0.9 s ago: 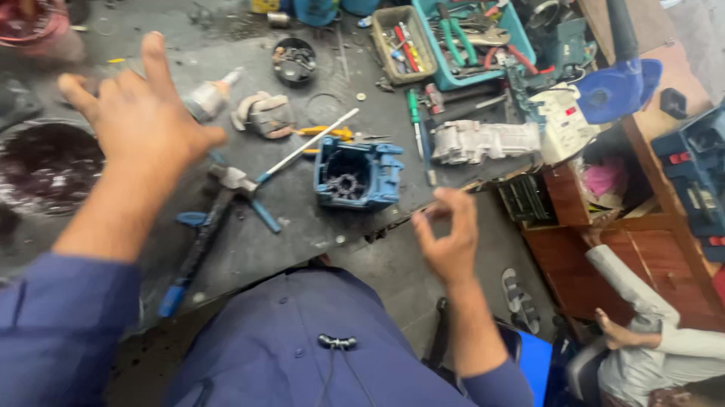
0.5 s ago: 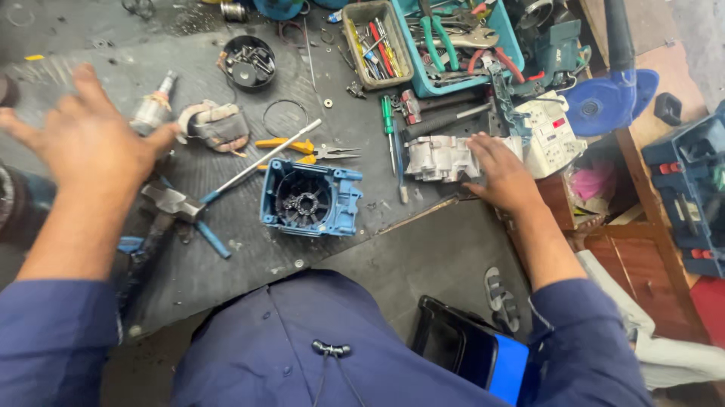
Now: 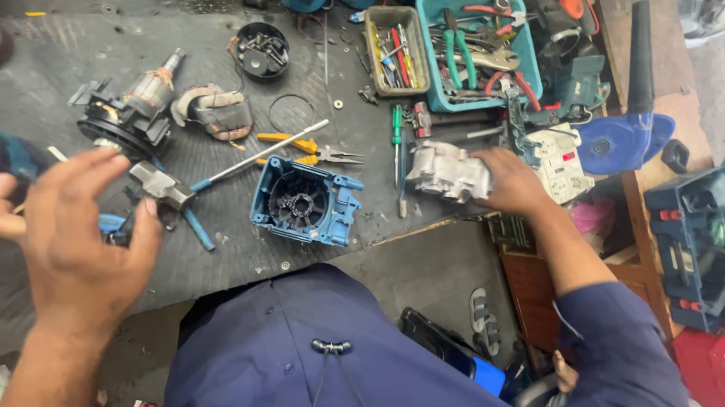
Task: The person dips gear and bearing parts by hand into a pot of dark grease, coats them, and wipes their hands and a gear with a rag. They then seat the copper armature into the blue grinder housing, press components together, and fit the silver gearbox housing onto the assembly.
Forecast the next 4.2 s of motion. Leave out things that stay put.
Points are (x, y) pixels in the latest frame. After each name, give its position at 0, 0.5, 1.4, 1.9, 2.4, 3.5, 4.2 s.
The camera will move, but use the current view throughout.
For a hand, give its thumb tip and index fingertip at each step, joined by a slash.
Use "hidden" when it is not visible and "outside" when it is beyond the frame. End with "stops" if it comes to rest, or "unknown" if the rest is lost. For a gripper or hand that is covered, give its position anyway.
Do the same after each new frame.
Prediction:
silver gearbox housing: (459, 173) (405, 283) (234, 331) (248, 313) (256, 309) (286, 295) (246, 300)
left hand: (146, 206)/(117, 178) (218, 306)/(222, 275) outside/(216, 324) outside/(231, 317) (182, 370)/(222, 307) (80, 345)/(39, 284) outside
right hand: (474, 196)/(473, 153) (403, 327)/(393, 276) (249, 359)/(272, 295) (253, 336)/(295, 275) (260, 330)/(299, 272) (290, 325)/(303, 264) (255, 331)/(266, 266)

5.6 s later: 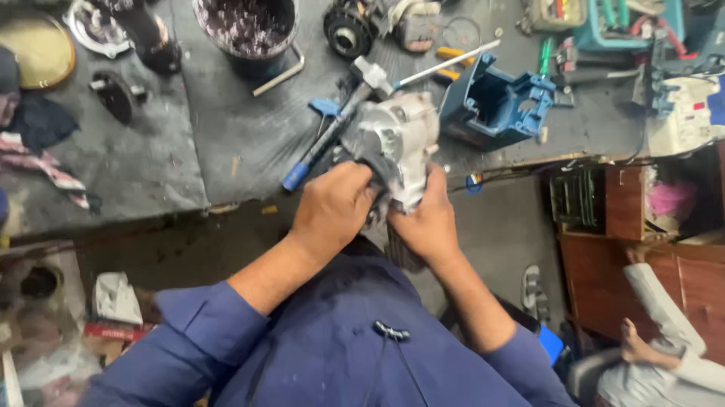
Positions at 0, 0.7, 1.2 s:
silver gearbox housing: (406, 170) (396, 200) (393, 193)
dark grey and beige patterned rag: (362, 153) (350, 172) (344, 165)
left hand: (370, 185)/(368, 183) (364, 193)/(343, 191) (360, 203)/(348, 200)
right hand: (391, 203)/(421, 165) (386, 225)/(407, 186) (390, 230)/(414, 178)

